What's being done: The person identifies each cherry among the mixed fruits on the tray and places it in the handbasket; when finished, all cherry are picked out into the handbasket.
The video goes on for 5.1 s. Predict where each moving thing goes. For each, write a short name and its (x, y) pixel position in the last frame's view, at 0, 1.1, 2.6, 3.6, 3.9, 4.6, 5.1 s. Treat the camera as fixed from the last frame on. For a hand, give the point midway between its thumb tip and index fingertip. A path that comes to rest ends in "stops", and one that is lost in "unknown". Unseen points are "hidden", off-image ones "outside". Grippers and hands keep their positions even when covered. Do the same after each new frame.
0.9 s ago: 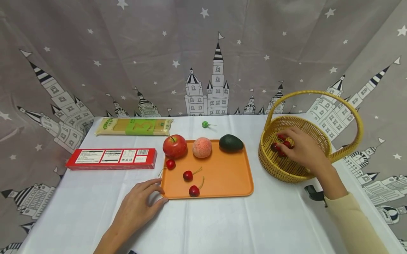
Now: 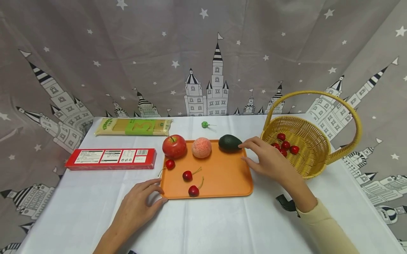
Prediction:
dark red cherry: (187, 176) (187, 176) (187, 176) (208, 168) (221, 167) (245, 159) (261, 157)
right hand: (233, 153) (192, 170) (179, 179) (200, 172) (213, 170) (235, 163) (252, 160)

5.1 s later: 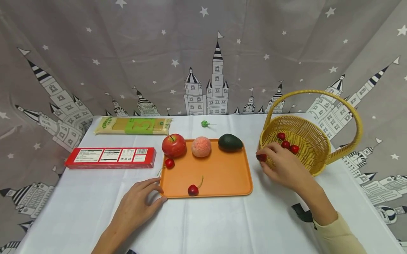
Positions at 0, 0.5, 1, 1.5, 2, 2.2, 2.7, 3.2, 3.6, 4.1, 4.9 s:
dark red cherry: (261, 157) (274, 154) (285, 153) (290, 152) (292, 151) (292, 152) (291, 153) (291, 153) hidden hidden (291, 154)
right hand: (252, 160) (264, 157) (276, 156) (281, 154) (281, 153) (281, 154) (280, 154) (280, 153) (277, 149) (255, 149) (220, 164)

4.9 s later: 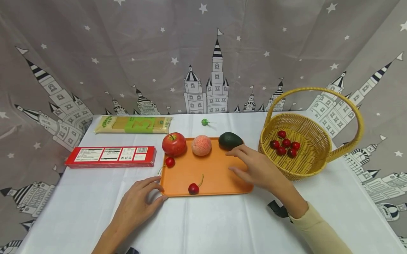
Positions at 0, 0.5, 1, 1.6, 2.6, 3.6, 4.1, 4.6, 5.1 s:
red cherry with stem: (193, 188) (193, 188) (193, 188) (193, 189) (196, 187) (224, 168) (243, 159) (261, 151) (274, 150)
right hand: (220, 163) (206, 171) (196, 178) (187, 188) (188, 189) (216, 172) (235, 163) (252, 155) (265, 152)

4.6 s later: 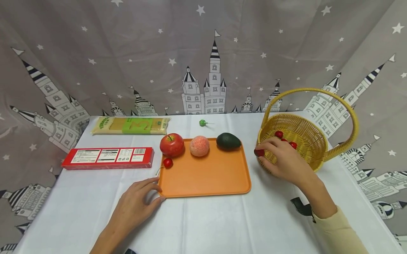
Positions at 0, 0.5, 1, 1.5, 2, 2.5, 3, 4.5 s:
red cherry with stem: (259, 152) (272, 150) (270, 149) stops
right hand: (250, 156) (262, 152) (262, 151) (261, 153) (261, 153) (261, 153) (263, 146) (210, 160)

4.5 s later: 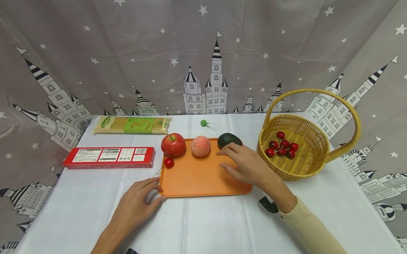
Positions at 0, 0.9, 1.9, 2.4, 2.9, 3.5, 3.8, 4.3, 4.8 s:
bright red cherry with stem: (169, 163) (169, 163) (169, 163) (168, 164) (166, 166) (165, 167) (167, 166) (179, 161) (198, 154)
right hand: (212, 160) (182, 170) (163, 169) (159, 168) (159, 170) (158, 170) (159, 169) (171, 165) (191, 157)

